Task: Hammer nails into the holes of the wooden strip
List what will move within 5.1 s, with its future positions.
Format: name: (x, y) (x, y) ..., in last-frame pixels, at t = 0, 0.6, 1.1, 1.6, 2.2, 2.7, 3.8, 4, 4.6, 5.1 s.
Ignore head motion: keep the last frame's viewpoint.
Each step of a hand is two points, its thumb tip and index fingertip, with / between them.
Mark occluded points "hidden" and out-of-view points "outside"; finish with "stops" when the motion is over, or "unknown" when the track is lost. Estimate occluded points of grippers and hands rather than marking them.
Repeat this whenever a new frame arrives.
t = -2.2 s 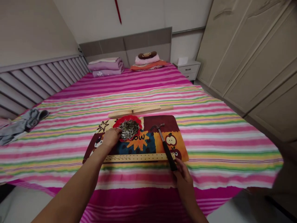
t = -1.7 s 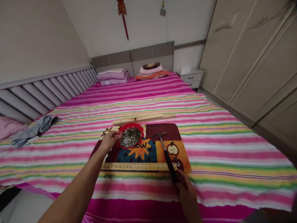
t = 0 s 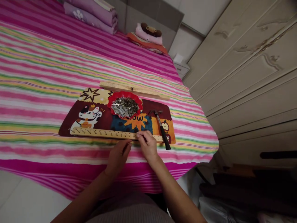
claw hammer with black handle: (161, 128) (161, 128) (163, 128) (158, 160) (153, 164) (160, 154) (162, 129) stops
left hand: (130, 144)/(131, 141) (133, 139)/(133, 136) (133, 137)/(133, 138) (134, 137)/(132, 140) (133, 137)/(132, 141) (133, 138)/(132, 139) (111, 157)/(115, 154) stops
right hand: (139, 135)/(135, 136) (135, 137)/(132, 137) (160, 126)/(159, 123) (156, 154)/(151, 144) (151, 159)/(146, 146) (157, 151)/(155, 137) (122, 113)/(121, 113) (124, 113)/(122, 113) (123, 113)/(122, 114) (126, 109)/(124, 109)

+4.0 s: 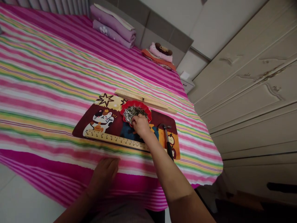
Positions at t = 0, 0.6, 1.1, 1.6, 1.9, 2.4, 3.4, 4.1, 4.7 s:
claw hammer with black handle: (168, 141) (168, 141) (168, 141) (168, 141) (168, 141) (168, 141) (168, 141) (172, 157) (164, 180)
small steel nail: hidden hidden (136, 118) (151, 138) (148, 146) (145, 148) (147, 146) (145, 146) (144, 145)
left hand: (116, 164)/(120, 161) (115, 164)/(120, 161) (115, 163)/(120, 160) (117, 164)/(120, 161) (118, 163)/(120, 161) (141, 155)/(143, 152) (146, 149)/(145, 149) stops
right hand: (134, 121)/(132, 121) (133, 121)/(132, 122) (137, 117)/(134, 118) (154, 137)/(155, 138) (151, 147)/(148, 149) (147, 147)/(144, 147) (151, 151)/(146, 145) (171, 153)/(168, 145) (162, 176)/(157, 163)

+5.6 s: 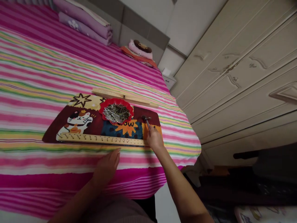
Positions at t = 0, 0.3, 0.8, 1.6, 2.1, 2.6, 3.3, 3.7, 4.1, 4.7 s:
claw hammer with black handle: (150, 131) (149, 131) (150, 133) (150, 133) (150, 133) (150, 133) (150, 133) (150, 133) (150, 131) (149, 169)
small steel nail: hidden hidden hidden (140, 144) (135, 144) (133, 141) stops
left hand: (117, 156)/(120, 149) (106, 165)/(110, 159) (108, 164)/(112, 160) (119, 160)/(122, 156) (132, 148)/(134, 147) (129, 148)/(131, 146) (130, 147)/(132, 142) (131, 144)/(131, 145) (130, 144)/(131, 146) (130, 144)/(131, 148)
right hand: (150, 133)/(149, 127) (144, 129)/(144, 126) (120, 120)/(118, 122) (142, 145)/(138, 145) (137, 146)/(134, 146) (137, 141)/(134, 142) (134, 140)/(132, 141) (138, 138)/(137, 135) (150, 132)/(147, 129) (147, 163)/(142, 157)

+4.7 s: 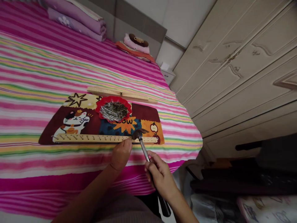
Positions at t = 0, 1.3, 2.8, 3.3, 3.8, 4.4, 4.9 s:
claw hammer with black handle: (149, 166) (150, 126) stops
left hand: (129, 142)/(130, 146) (114, 155)/(116, 150) unknown
right hand: (146, 160)/(141, 155) (150, 128)/(148, 122) (167, 165)/(165, 162) unknown

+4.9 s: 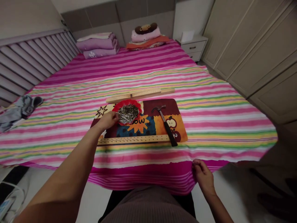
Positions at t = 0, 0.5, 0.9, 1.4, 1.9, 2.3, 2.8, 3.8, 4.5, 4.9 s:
claw hammer with black handle: (166, 123) (166, 123) (166, 123) (166, 123) (166, 123) (166, 123) (166, 123) (170, 129) (164, 167) (165, 159)
small steel nail: (118, 115) (114, 114) (139, 143) (148, 143) (146, 137) (145, 140) (147, 139) (145, 139) stops
left hand: (116, 119)/(117, 120) (111, 115)/(109, 115) (141, 149)/(138, 151) (146, 151)/(144, 148) (142, 147)/(142, 146) (143, 144)/(144, 141) (146, 140)/(147, 140) stops
right hand: (194, 163)/(193, 162) (195, 163)/(193, 163) (162, 158)/(155, 149) (150, 142)/(148, 143) (147, 138)/(146, 139) (146, 139)/(144, 141) (148, 140)/(146, 142) (168, 131)/(166, 127) (161, 165)/(155, 159) (162, 159)/(156, 151)

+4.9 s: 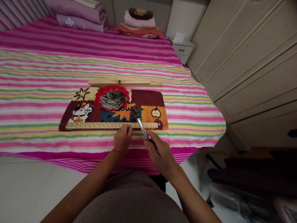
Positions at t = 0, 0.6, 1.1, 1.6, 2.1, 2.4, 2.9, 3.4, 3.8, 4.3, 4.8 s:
claw hammer with black handle: (149, 141) (155, 114) stops
left hand: (130, 127)/(129, 127) (130, 129)/(129, 128) (118, 134)/(117, 134) (104, 132)/(104, 132) (103, 132)/(103, 131) (99, 132)/(101, 131) (98, 132)/(99, 131) (101, 130)/(98, 125) (92, 128)/(91, 116) (90, 131)/(91, 125) (90, 131)/(90, 126)
right hand: (146, 140)/(141, 134) (155, 115)/(153, 112) (166, 129)/(164, 126) (165, 133)/(164, 128) (158, 131)/(157, 123) (156, 131)/(155, 124) (152, 133)/(150, 124) (151, 133)/(149, 125) stops

